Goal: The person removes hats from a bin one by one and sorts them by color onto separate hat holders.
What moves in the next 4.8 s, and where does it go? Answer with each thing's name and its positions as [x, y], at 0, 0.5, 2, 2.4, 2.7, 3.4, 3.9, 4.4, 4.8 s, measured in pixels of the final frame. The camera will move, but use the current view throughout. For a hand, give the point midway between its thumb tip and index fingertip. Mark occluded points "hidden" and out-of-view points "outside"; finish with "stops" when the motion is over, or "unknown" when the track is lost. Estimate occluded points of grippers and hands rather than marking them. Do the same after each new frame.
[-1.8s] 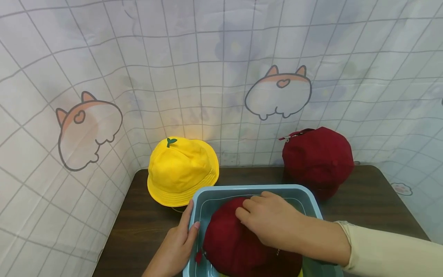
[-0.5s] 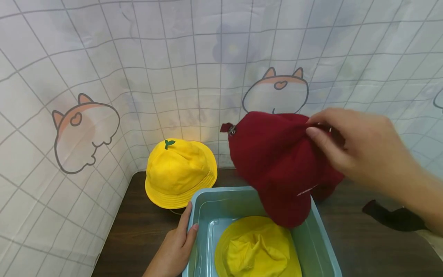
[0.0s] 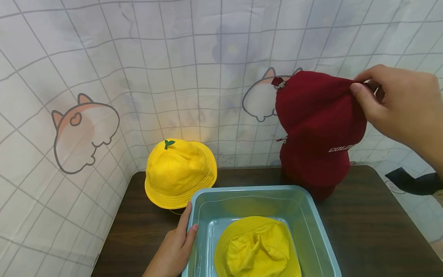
dark red baseball cap: [320, 118] [332, 124] [317, 159] [315, 159] [313, 159] [312, 158] [310, 159] [312, 158] [314, 158]
right hand: [351, 87] [354, 95] [324, 137] [323, 143] [324, 146] [324, 148] [322, 150] [325, 148] [329, 139]

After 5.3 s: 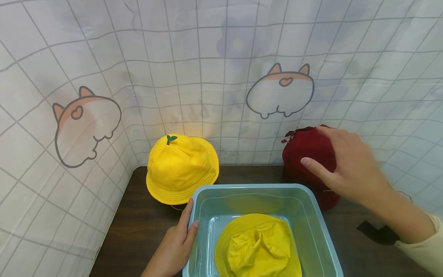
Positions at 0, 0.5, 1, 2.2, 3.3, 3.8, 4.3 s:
plain yellow bucket hat: [258, 247] [258, 247] [258, 247] [256, 249] [243, 240] [235, 180] [208, 141]
right hand: [305, 146] [262, 199] [254, 234] [257, 237] [258, 210] [252, 150] [220, 105]

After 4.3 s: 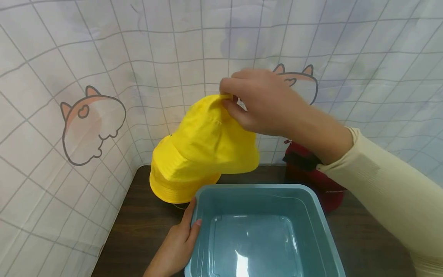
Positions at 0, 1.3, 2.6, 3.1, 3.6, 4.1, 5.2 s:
plain yellow bucket hat: [211, 141] [171, 153] [173, 158] [176, 156] [176, 156] [178, 157] [184, 163]
left hand: [200, 205] [200, 205] [198, 204] [154, 195] [142, 166] [147, 164] [149, 168]
right hand: [223, 105] [166, 119] [169, 127] [201, 118] [214, 145] [213, 154] [222, 164]

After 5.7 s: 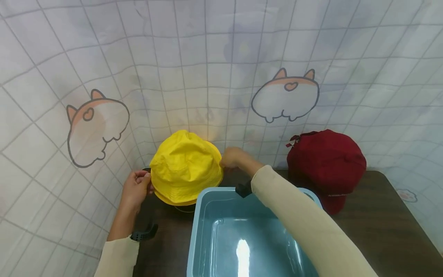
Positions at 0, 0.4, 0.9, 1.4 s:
left hand: [151, 172] [160, 190] [163, 190] unknown
right hand: [224, 164] [214, 140] [206, 142] unknown

